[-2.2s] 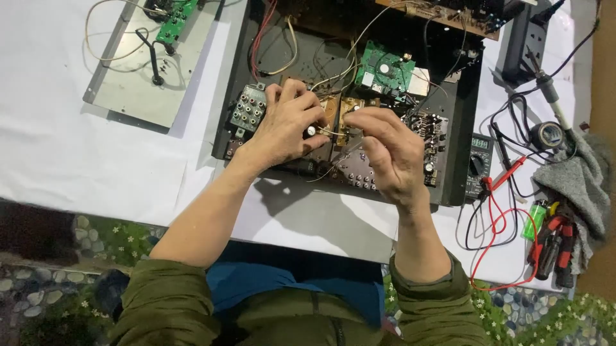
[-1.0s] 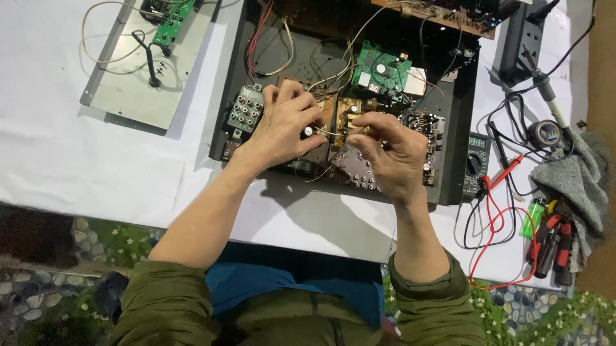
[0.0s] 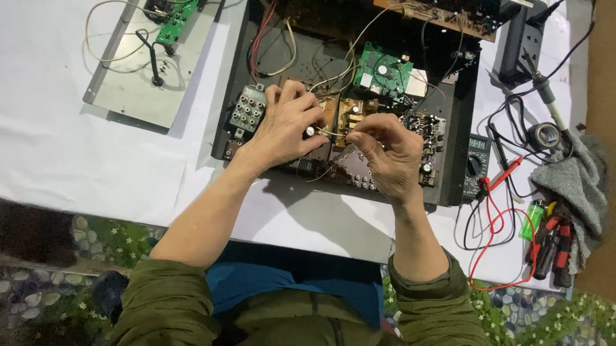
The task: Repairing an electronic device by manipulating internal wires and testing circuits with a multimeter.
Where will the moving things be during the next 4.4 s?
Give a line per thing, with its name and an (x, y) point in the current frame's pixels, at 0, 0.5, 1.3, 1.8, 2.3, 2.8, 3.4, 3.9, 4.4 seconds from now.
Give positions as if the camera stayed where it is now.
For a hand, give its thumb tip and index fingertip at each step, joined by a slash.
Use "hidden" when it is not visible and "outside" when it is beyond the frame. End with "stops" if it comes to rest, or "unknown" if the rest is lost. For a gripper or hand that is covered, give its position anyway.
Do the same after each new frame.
right hand: (351, 132)/(356, 128) (348, 136)/(351, 117) (350, 134)/(354, 113) (353, 132)/(351, 108) (350, 134)/(350, 124) (341, 137)/(346, 115) stops

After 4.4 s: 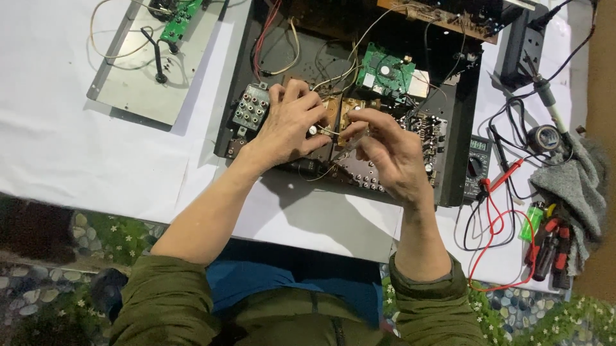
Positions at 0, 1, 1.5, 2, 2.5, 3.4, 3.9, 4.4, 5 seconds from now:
right hand: (358, 136)/(349, 114) (354, 141)/(351, 122) (394, 119)/(393, 107) (388, 122)/(381, 117) (383, 122)/(376, 116) (357, 135)/(361, 124) (372, 142)/(359, 120) (362, 134)/(362, 124) (373, 135)/(369, 121)

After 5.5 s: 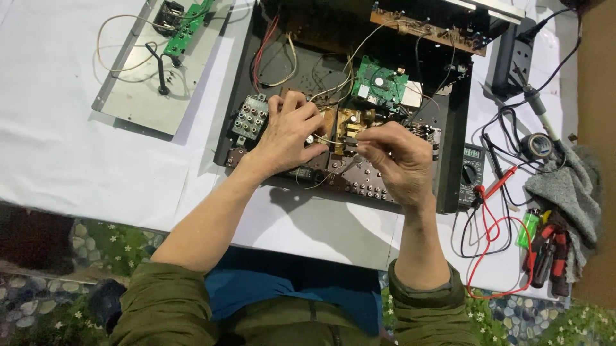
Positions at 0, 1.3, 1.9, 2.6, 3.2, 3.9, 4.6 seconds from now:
right hand: (358, 144)/(357, 133) (363, 142)/(363, 122) (366, 145)/(358, 124) (368, 143)/(361, 124) (368, 147)/(354, 130) (360, 143)/(354, 136) (361, 145)/(359, 134)

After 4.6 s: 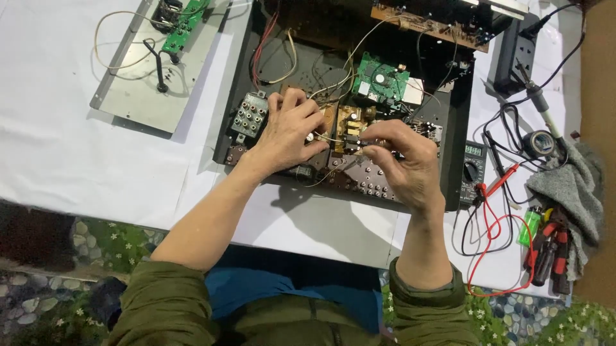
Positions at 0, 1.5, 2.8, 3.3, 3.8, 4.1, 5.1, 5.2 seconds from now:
right hand: (362, 144)/(361, 132) (365, 144)/(366, 122) (357, 139)/(357, 125) (347, 146)/(344, 124) (327, 140)/(337, 142) (332, 140)/(330, 146) (336, 154)/(325, 113) (332, 152)/(321, 118)

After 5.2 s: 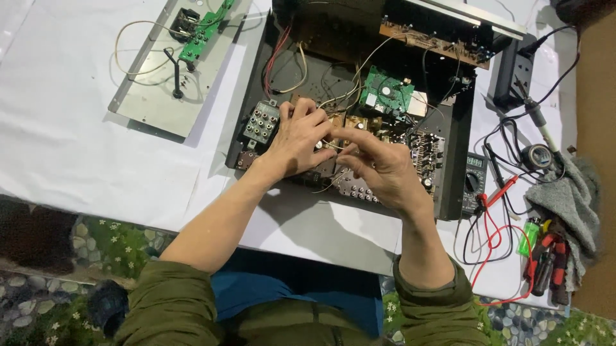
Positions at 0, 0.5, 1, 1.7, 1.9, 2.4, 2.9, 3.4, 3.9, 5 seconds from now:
right hand: (342, 159)/(333, 127) (348, 155)/(338, 129) (348, 156)/(338, 133) (348, 155)/(338, 131) (341, 159)/(335, 143) (341, 152)/(340, 147) (359, 158)/(344, 130) (344, 155)/(334, 140) (338, 156)/(338, 136) (338, 155)/(348, 144)

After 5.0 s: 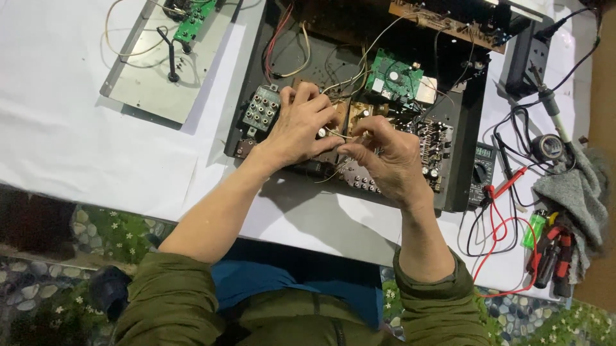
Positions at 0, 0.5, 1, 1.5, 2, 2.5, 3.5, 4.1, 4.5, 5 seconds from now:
left hand: (341, 140)/(331, 126) (336, 146)/(331, 125) (328, 150)/(327, 128) (328, 148)/(328, 127) (329, 149)/(332, 124) (329, 149)/(332, 124) (316, 98)/(319, 89) (329, 114)/(329, 103) (330, 123)/(328, 111) (332, 126)/(329, 112)
right hand: (342, 144)/(353, 133) (351, 135)/(353, 138) (352, 132)/(356, 136) (353, 142)/(338, 131) (347, 143)/(346, 123) (357, 137)/(346, 120) (365, 132)/(358, 105) (348, 135)/(354, 126) (357, 142)/(346, 122) (350, 145)/(354, 128)

